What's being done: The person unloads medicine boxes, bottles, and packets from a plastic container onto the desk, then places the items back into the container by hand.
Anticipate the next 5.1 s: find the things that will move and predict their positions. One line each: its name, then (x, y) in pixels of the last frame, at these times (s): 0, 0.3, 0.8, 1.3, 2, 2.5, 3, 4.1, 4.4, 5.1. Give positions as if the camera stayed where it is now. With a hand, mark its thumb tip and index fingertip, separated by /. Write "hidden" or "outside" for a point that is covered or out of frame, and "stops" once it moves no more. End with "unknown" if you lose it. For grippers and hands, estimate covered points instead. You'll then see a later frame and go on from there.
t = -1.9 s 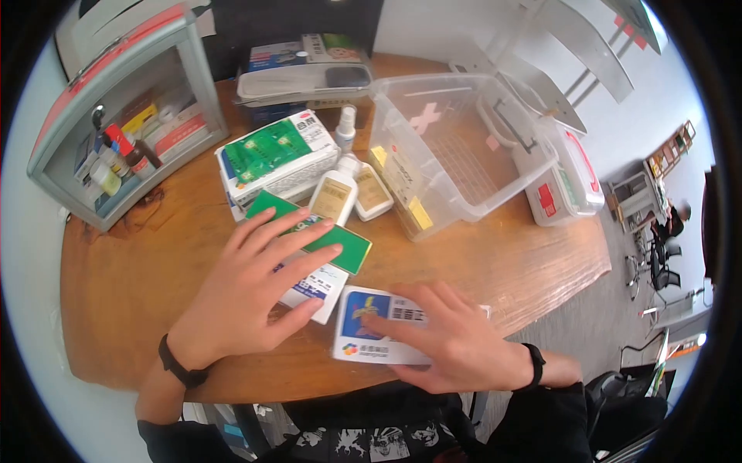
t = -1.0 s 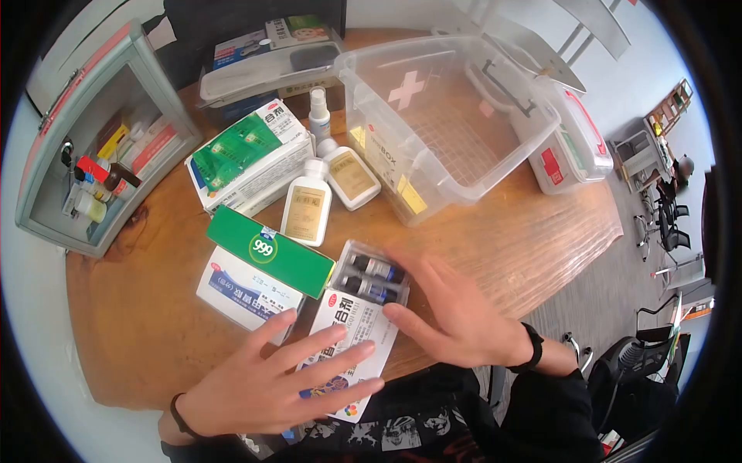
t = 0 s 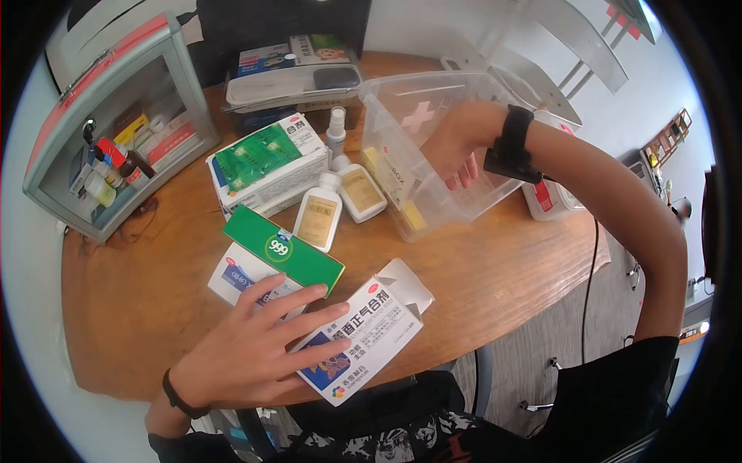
white medicine box with blue plant picture: (357, 341) (356, 342) (351, 343) (355, 342) (354, 330) (355, 330) (354, 313) (357, 308) (351, 333) (372, 344)
clear plastic container with red cross: (446, 150) (450, 151) (452, 157) (473, 138) (499, 183) (497, 234) (503, 222) (512, 206) (506, 210) (514, 218)
yellow and red ointment box: (397, 191) (404, 191) (447, 138) (317, 199) (328, 230) stops
left hand: (313, 381)/(342, 346) (312, 383)/(345, 349) (312, 381)/(344, 346) (317, 397)/(343, 350) (323, 389)/(329, 336) (369, 404)/(392, 366) (359, 369)/(395, 343) (361, 360)/(389, 339) (357, 384)/(392, 369) (380, 383)/(393, 317)
right hand: (425, 187)/(440, 180) (415, 197)/(416, 190) (447, 152)/(452, 122) (338, 224)/(350, 187) (548, 223)/(540, 220) (581, 305)/(552, 294) (556, 315)/(529, 321) (521, 321)/(510, 297) (524, 324)/(515, 301) (523, 333)/(515, 295)

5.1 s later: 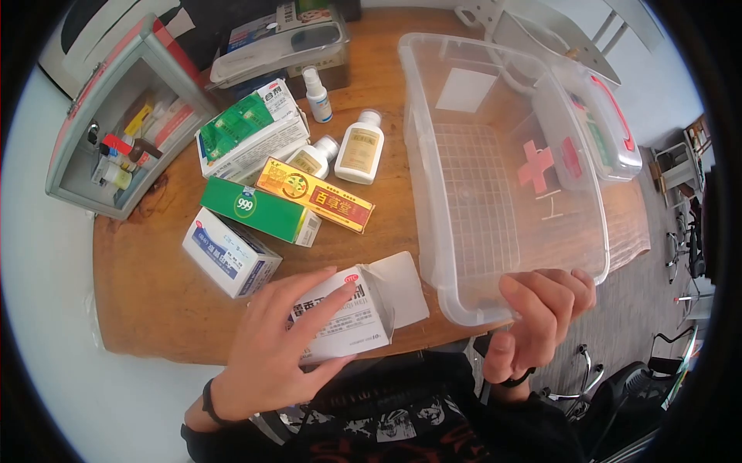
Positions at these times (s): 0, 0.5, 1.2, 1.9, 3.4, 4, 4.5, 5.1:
white medicine box with blue plant picture: (330, 315) (321, 336) (304, 358) (332, 342) (515, 123) (530, 141) (508, 140) (517, 144)
clear plastic container with red cross: (501, 179) (507, 181) (507, 181) (507, 181) (507, 181) (507, 181) (507, 181) (520, 186)
clear tray of dark vials: hidden (361, 343) (308, 375) hidden hidden hidden hidden hidden
left hand: (343, 358)/(348, 289) (319, 383)/(295, 313) (308, 395)/(193, 343) (342, 383)/(292, 367) (467, 316)/(497, 283) (509, 236)/(434, 41) (499, 216)/(433, 46) (483, 313)/(539, 278)
right hand: (498, 337)/(500, 283) (454, 408)/(452, 362) (393, 400)/(415, 324) (373, 392)/(370, 370) (579, 107)/(574, 73) (612, 136)/(588, 98) (550, 220)/(535, 76) (543, 177)/(527, 99)

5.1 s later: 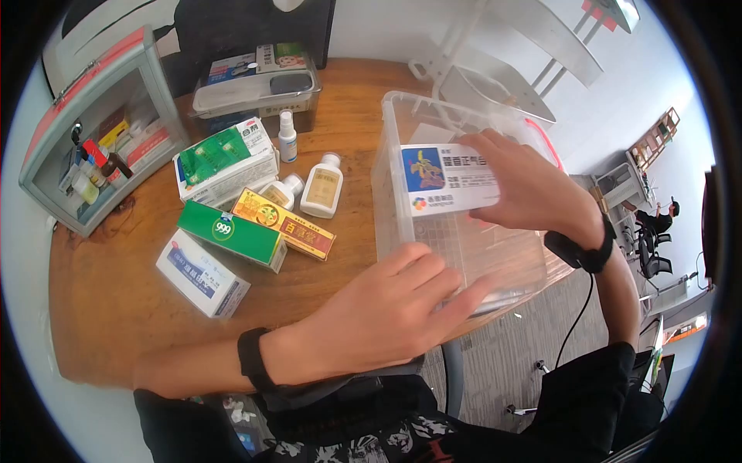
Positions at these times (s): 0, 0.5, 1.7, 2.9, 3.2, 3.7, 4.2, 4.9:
white medicine box with blue plant picture: (458, 179) (403, 203) (392, 195) stops
clear plastic container with red cross: (461, 211) (439, 228) (418, 218) (411, 215) (413, 219) (432, 237) stops
yellow and red ointment box: (284, 225) (284, 225) (284, 225) (284, 225) (284, 225) (284, 225) (301, 241) (300, 264)
left hand: (443, 309)/(485, 270) (415, 349)/(462, 325) (413, 351)/(437, 321) (416, 349)/(437, 321) (419, 358)/(440, 330) (316, 246)/(321, 174) (282, 269)/(296, 217) (274, 273)/(294, 232)
right hand: (480, 203)/(466, 143) (434, 226)/(426, 188) (449, 147)/(440, 150) (392, 146)/(387, 153) (403, 162)/(399, 170) (442, 160)/(437, 169) (444, 161)/(438, 171) (445, 163)/(437, 163)

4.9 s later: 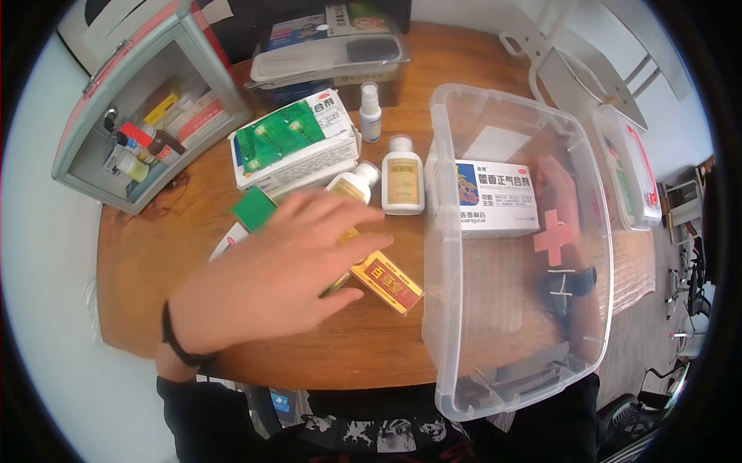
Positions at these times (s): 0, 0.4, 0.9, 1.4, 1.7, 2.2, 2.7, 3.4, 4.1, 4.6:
clear plastic container with red cross: (518, 249) (518, 246) (518, 246) (517, 246) (518, 246) (518, 247) (517, 246) (499, 250) (557, 264) (557, 264)
green medicine sachets: (278, 135) (278, 135) (286, 148) (347, 207) stops
worn white medicine box with blue plant picture: (297, 141) (297, 141) (297, 141) (297, 141) (295, 137) (298, 140) (298, 139) (324, 82) (497, 171) (495, 173)
left hand: (347, 287)/(375, 241) (264, 171)/(270, 109) (275, 171)/(281, 130) (301, 224)/(317, 183) (277, 163)/(275, 108) (280, 178)/(285, 111) (277, 175)/(284, 116) (264, 178)/(286, 43) (412, 285)/(468, 138) (420, 299)/(477, 144)
right hand: (545, 164)/(535, 159) (544, 158)/(537, 179) (545, 160)/(543, 180) (546, 160)/(543, 179) (544, 161)/(540, 180) (549, 158)/(542, 169) (546, 162)/(538, 168) (583, 144)/(573, 154) (591, 191)/(605, 165) (580, 204)/(597, 174)

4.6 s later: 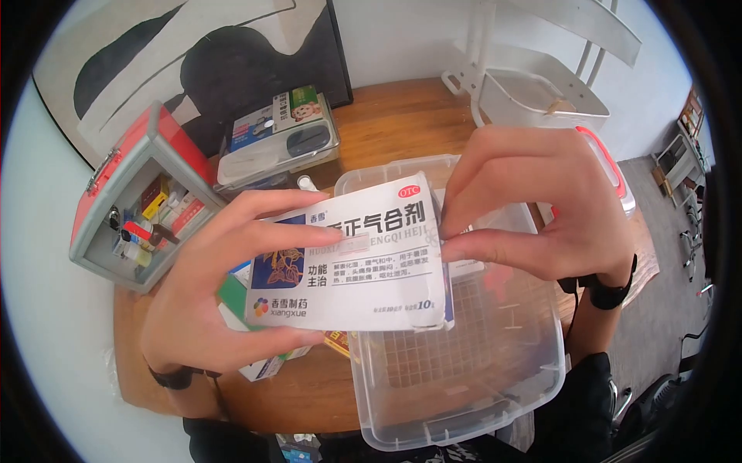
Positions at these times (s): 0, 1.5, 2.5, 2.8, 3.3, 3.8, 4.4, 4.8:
clear plastic container with red cross: (452, 315) (449, 306) (443, 303) (451, 299) (436, 301) (481, 270) (486, 274) (473, 284)
worn white medicine box with blue plant picture: (348, 259) (447, 237) (431, 240) stops
small white box with dark blue label: (262, 367) (262, 367) (262, 367) (262, 367) (262, 367) (262, 367) (233, 350) (231, 345)
left hand: (310, 353)/(326, 243) (428, 273)/(440, 225) (240, 216)/(253, 207) (215, 203)/(231, 197) (182, 235)/(206, 215) (217, 322)/(224, 308) (265, 369)/(249, 316) (258, 364)/(246, 309)
right hand: (456, 259)/(457, 231) (444, 136)/(444, 176) (483, 261)/(430, 155) (476, 262)/(415, 157) (468, 206)/(459, 137) (570, 189)/(547, 186) (507, 192)/(485, 194) (437, 200)/(418, 204)

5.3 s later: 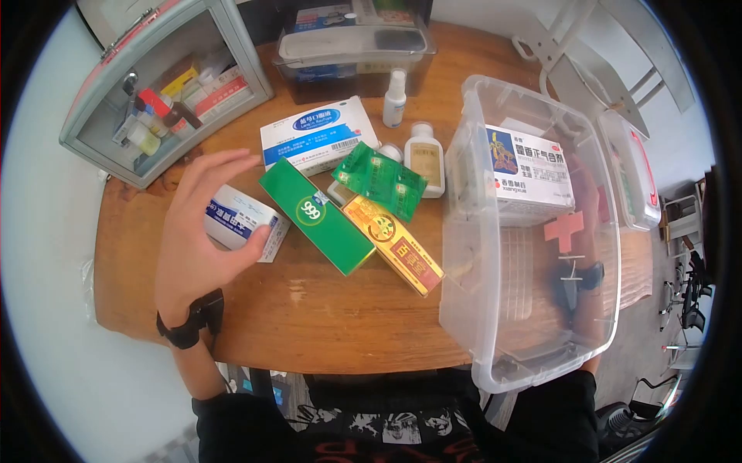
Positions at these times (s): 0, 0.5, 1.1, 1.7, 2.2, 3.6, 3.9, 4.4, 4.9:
clear plastic container with red cross: (533, 234) (524, 239) (519, 240) (501, 241) (517, 272) (516, 242) (531, 233) stops
green medicine sachets: (379, 181) (379, 181) (379, 181) (379, 181) (379, 181) (379, 181) (398, 190) (387, 193) (374, 195)
small white box with dark blue label: (242, 225) (232, 215) (220, 209) stops
white box with bright blue stripe and oval: (319, 138) (319, 138) (333, 131) (320, 94) (617, 180) (534, 161) stops
left hand: (256, 232)/(258, 165) (246, 203)/(247, 152) (314, 169)/(303, 134) (295, 133)/(282, 79) (578, 223)/(639, 198) (430, 127)/(448, 96) (409, 186)/(408, 158) (371, 211)/(383, 167) (352, 190)/(361, 151)
right hand: (558, 151)/(537, 151) (568, 161)/(547, 153) (583, 164)/(565, 156) (562, 166)/(543, 162) (576, 173)/(552, 170) (570, 169)/(541, 159) (583, 255)/(561, 239) (552, 200)/(525, 185) (547, 196)/(516, 178)

